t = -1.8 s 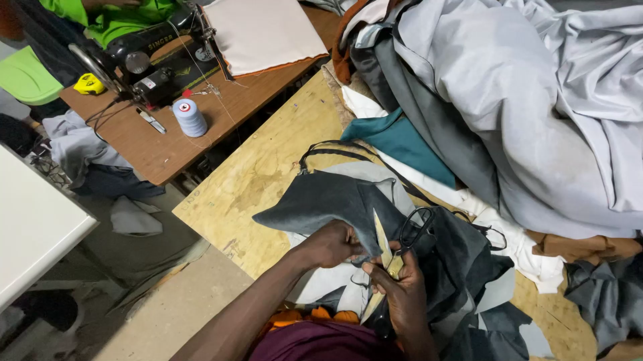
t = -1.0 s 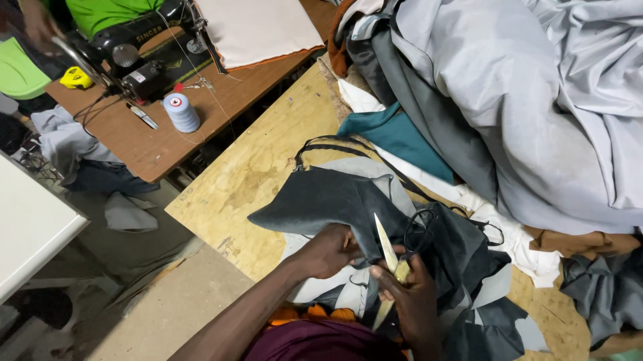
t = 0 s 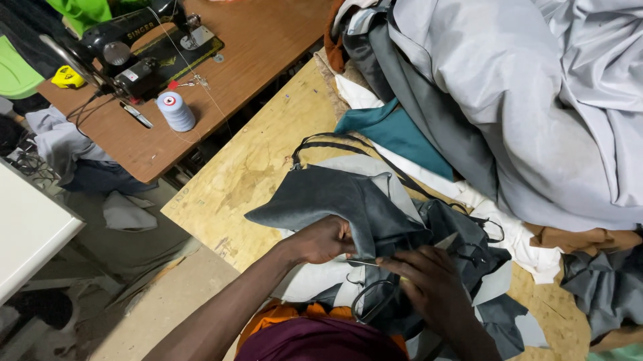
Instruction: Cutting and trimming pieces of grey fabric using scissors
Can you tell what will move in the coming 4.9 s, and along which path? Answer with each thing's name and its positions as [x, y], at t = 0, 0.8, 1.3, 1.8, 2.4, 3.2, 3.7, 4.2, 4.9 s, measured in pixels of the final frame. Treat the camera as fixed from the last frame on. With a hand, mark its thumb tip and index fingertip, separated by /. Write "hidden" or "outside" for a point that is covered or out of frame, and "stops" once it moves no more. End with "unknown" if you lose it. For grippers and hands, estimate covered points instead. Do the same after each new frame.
tailor's scissors with black handles: [402, 271] [399, 268] [403, 270] [437, 266] [396, 273] [397, 281] [397, 282] [389, 284] [385, 291]
dark grey fabric piece with pale backing: [382, 229] [381, 229] [382, 230] [384, 229] [379, 230] [385, 232] [383, 246] [365, 246] [370, 244]
left hand: [361, 251]/[344, 256] [370, 252]/[368, 260] [366, 251]/[359, 262] [363, 248]/[342, 255] [361, 252]/[339, 255] [379, 289]/[377, 269] [362, 289]/[366, 291] [355, 306]/[355, 305] [354, 308]/[362, 302]
right hand: [409, 280]/[381, 261] [397, 270]/[377, 260] [408, 268]/[383, 260] [432, 264]/[423, 251] [367, 270]/[378, 267] [376, 279]/[383, 272] [372, 295]/[377, 280] [362, 300]/[369, 290] [361, 302]/[361, 288]

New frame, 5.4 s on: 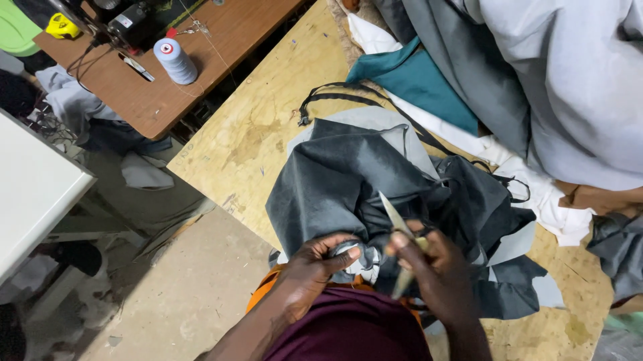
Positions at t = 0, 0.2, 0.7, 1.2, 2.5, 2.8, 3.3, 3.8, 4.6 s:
tailor's scissors with black handles: [415, 246] [432, 277] [423, 300] [431, 288] [423, 295] [426, 270] [411, 257] [416, 261] [419, 256]
dark grey fabric piece with pale backing: [376, 193] [384, 196] [390, 206] [391, 203] [389, 198] [388, 197] [389, 196] [378, 192] [408, 191]
left hand: [360, 251]/[364, 240] [363, 246]/[370, 248] [377, 244]/[380, 245] [375, 234]/[378, 224] [377, 224]/[379, 218] [378, 226]/[382, 221] [378, 226]/[386, 230] [344, 244]/[340, 245] [386, 205]/[388, 205]
right hand: [400, 238]/[398, 235] [422, 271]/[417, 271] [411, 295]/[411, 330] [420, 271]/[407, 284] [411, 262]/[397, 274] [419, 239]/[405, 251] [394, 247]/[401, 263] [400, 247]/[396, 261] [415, 232]/[381, 252]

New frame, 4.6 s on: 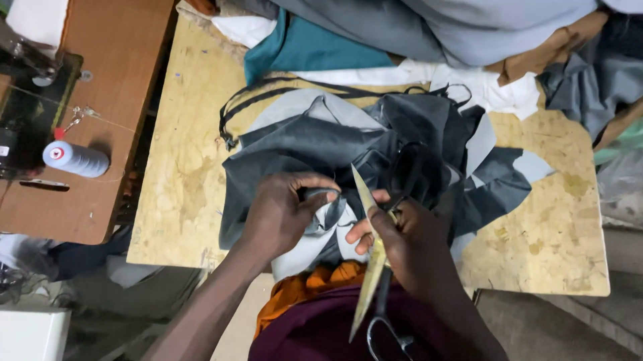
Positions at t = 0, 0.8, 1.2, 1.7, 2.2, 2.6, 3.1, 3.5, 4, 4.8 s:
tailor's scissors with black handles: [386, 226] [351, 227] [351, 229] [350, 226] [348, 225] [349, 224] [373, 206] [369, 213] [370, 213] [343, 190]
dark grey fabric piece with pale backing: [348, 168] [328, 171] [325, 172] [325, 172] [324, 171] [324, 171] [322, 175] [327, 180] [323, 184] [314, 171]
left hand: [334, 194]/[337, 191] [330, 196]/[328, 185] [327, 195]/[325, 185] [327, 192]/[326, 184] [327, 190]/[324, 181] [327, 191]/[324, 184] [323, 205]/[322, 192] [324, 210]/[324, 199] [324, 225]/[327, 217] [300, 202]/[307, 194]
right hand: [370, 206]/[351, 241] [338, 216]/[342, 196] [337, 218]/[338, 197] [338, 215]/[341, 197] [334, 214]/[340, 196] [338, 212]/[344, 196] [346, 203]/[358, 193] [336, 222]/[340, 212] [337, 233]/[348, 221] [349, 173]/[337, 179]

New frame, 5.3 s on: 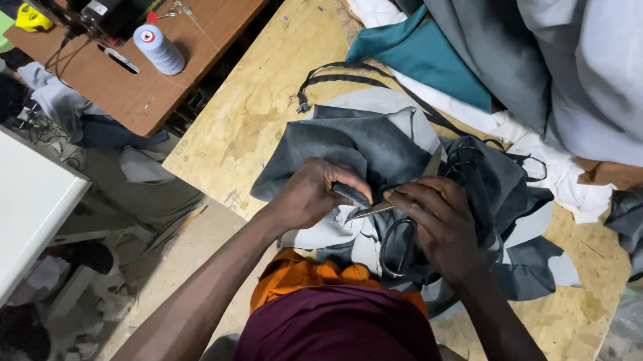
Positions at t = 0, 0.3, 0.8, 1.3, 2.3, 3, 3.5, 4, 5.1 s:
left hand: [361, 203]/[376, 193] [360, 202]/[376, 190] [365, 207]/[377, 195] [364, 205]/[375, 193] [361, 203]/[373, 192] [354, 208]/[364, 196] [352, 209]/[361, 196] [347, 210]/[353, 197] [344, 202]/[353, 191]
right hand: [412, 205]/[390, 194] [411, 207]/[388, 191] [410, 218]/[386, 193] [414, 230]/[389, 195] [419, 211]/[401, 188] [415, 214]/[392, 187] [402, 219]/[383, 189] [404, 220]/[393, 186] [408, 205]/[373, 188]

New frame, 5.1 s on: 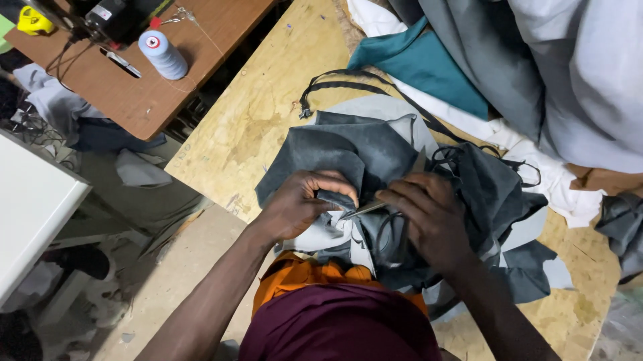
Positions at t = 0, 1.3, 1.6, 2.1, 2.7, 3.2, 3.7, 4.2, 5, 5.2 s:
tailor's scissors with black handles: [398, 203] [408, 216] stops
dark grey fabric piece with pale backing: [384, 178] [379, 196] [378, 199] [380, 203] [365, 213] [355, 215] [376, 204] [396, 204] [374, 196] [377, 193]
left hand: [349, 207]/[358, 196] [360, 212]/[366, 213] [359, 215]/[359, 211] [357, 215]/[356, 209] [280, 249]/[290, 250] [307, 270]/[323, 256] [315, 223]/[327, 202] [332, 211]/[356, 190] [320, 148]/[325, 191] [321, 144]/[315, 175]
right hand: [411, 211]/[377, 193] [350, 239]/[371, 253] [353, 244]/[369, 260] [352, 250]/[360, 261] [356, 273]/[355, 261] [324, 298]/[320, 289] [351, 290]/[358, 291] [358, 262]/[383, 235] [351, 240]/[372, 259] [352, 236]/[366, 255]

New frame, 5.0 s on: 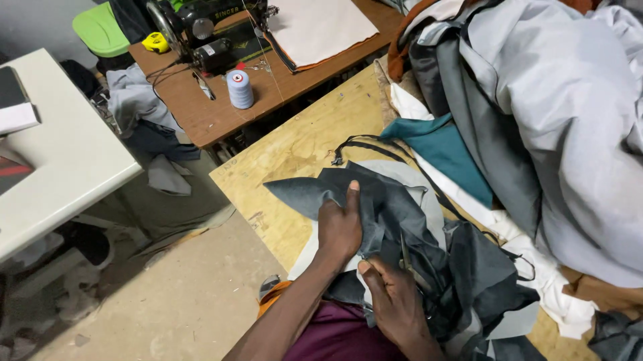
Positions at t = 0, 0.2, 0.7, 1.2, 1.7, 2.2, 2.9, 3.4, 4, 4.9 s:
dark grey fabric piece with pale backing: [390, 233] [393, 231] [394, 224] [409, 212] [451, 211] [424, 232] [391, 257] [383, 255] [396, 247] [378, 262]
left hand: [354, 183]/[349, 219] [355, 181]/[342, 206] [365, 154]/[332, 179] [376, 75]/[329, 99] [344, 57]/[311, 98] [250, 121]/[237, 167] [362, 240]/[358, 227] [348, 225]/[363, 214] [336, 174]/[356, 163] [290, 264]/[279, 270]
right hand: [363, 265]/[376, 289] [365, 261]/[371, 284] [418, 276]/[430, 265] [562, 323]/[572, 307] outside outside outside outside outside unknown

